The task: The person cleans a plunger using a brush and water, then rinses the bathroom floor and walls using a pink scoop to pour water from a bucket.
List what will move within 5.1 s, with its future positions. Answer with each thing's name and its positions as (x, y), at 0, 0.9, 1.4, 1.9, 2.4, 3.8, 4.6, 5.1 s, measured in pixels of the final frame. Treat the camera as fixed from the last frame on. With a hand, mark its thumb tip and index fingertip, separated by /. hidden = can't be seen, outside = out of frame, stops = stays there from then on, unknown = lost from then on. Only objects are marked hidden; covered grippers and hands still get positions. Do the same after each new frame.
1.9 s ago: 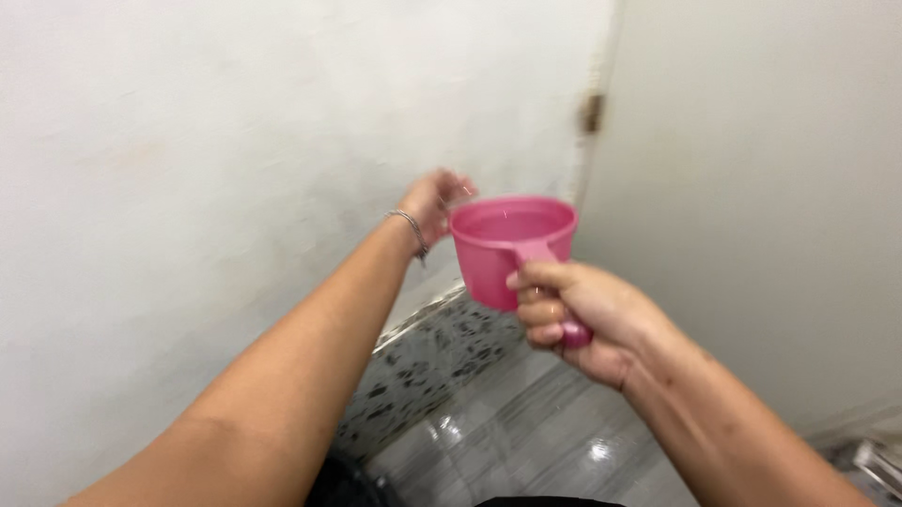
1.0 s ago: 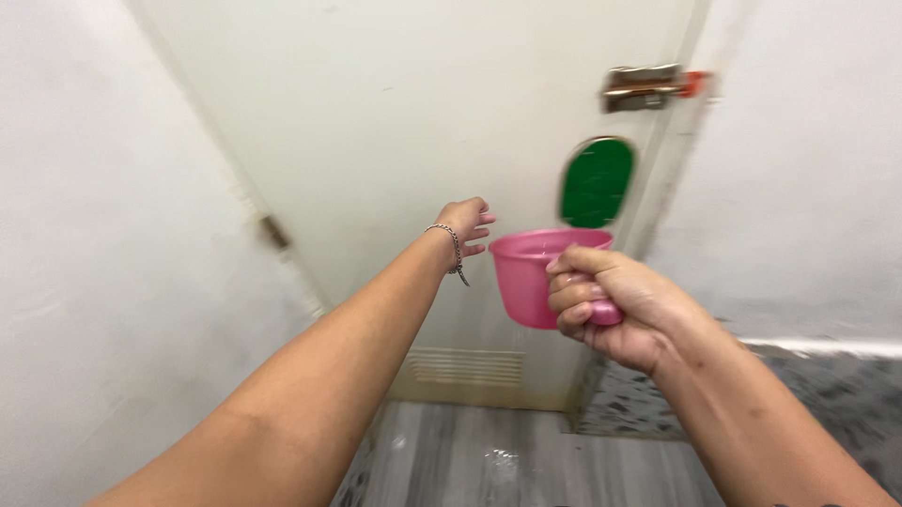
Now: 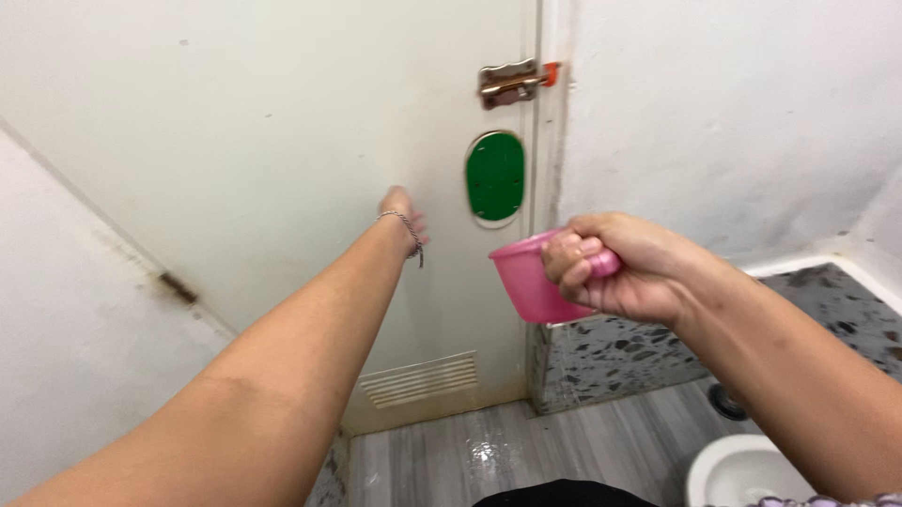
pink plastic scoop: (541, 277) (618, 345) (583, 251) (535, 351) (406, 229) outside outside outside
left hand: (400, 186)/(416, 200) (379, 250)/(385, 234) (355, 288)/(363, 281) (269, 338)/(270, 340) (340, 216)/(333, 200) outside outside outside
right hand: (562, 235)/(569, 232) (628, 347)/(631, 350) (612, 278)/(609, 281) (560, 342)/(550, 360) (435, 242)/(419, 249) outside outside outside

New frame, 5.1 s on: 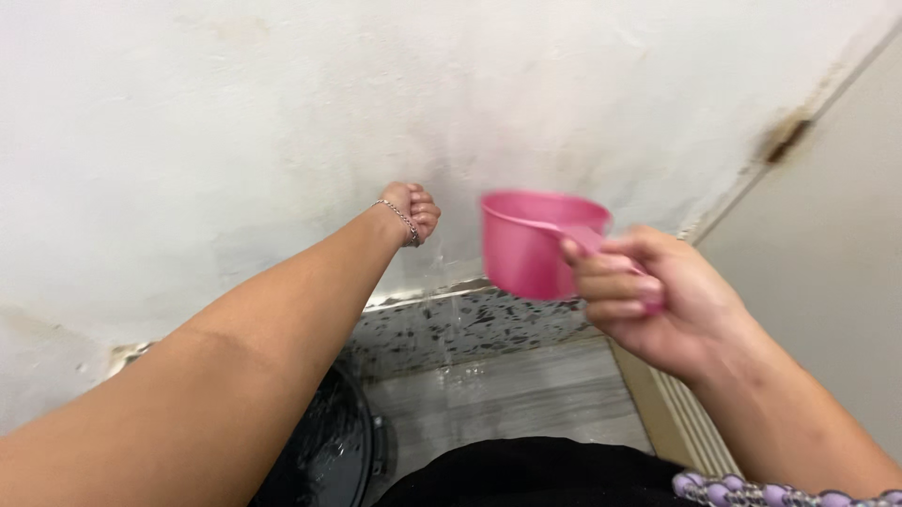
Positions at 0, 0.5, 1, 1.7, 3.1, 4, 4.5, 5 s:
pink plastic scoop: (543, 244) (846, 347) (804, 134) (210, 449) (313, 501) outside outside outside
left hand: (422, 197)/(413, 191) (576, 222)/(591, 224) (732, 185)/(750, 215) outside outside outside outside outside
right hand: (598, 252)/(576, 253) (776, 354)/(780, 378) (720, 267)/(747, 247) outside outside outside outside outside

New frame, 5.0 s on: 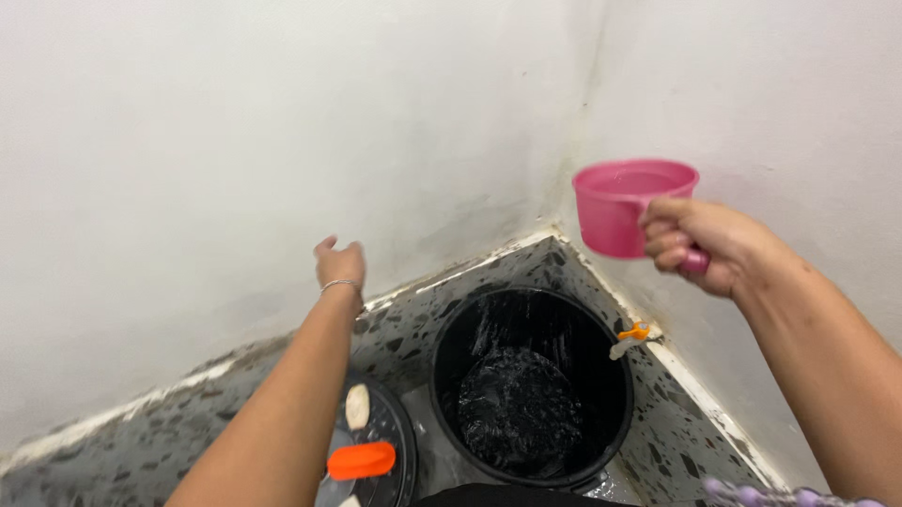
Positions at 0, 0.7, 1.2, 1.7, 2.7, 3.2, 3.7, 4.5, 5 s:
pink plastic scoop: (631, 206) (449, 206) (528, 192) (490, 158) (387, 277) (172, 238) (333, 270) (77, 343) outside
left hand: (362, 247)/(339, 240) (381, 175)/(395, 173) (450, 176)/(456, 180) (466, 137)/(475, 133) (218, 246)/(239, 240) (191, 270)/(196, 275) (162, 279)/(181, 282) (29, 365)/(131, 381) outside
right hand: (646, 217)/(644, 219) (476, 199)/(469, 204) (529, 200)/(523, 204) (505, 165)/(501, 168) (400, 272)/(392, 272) (184, 267)/(188, 278) (329, 280)/(329, 284) (97, 356)/(92, 392) outside

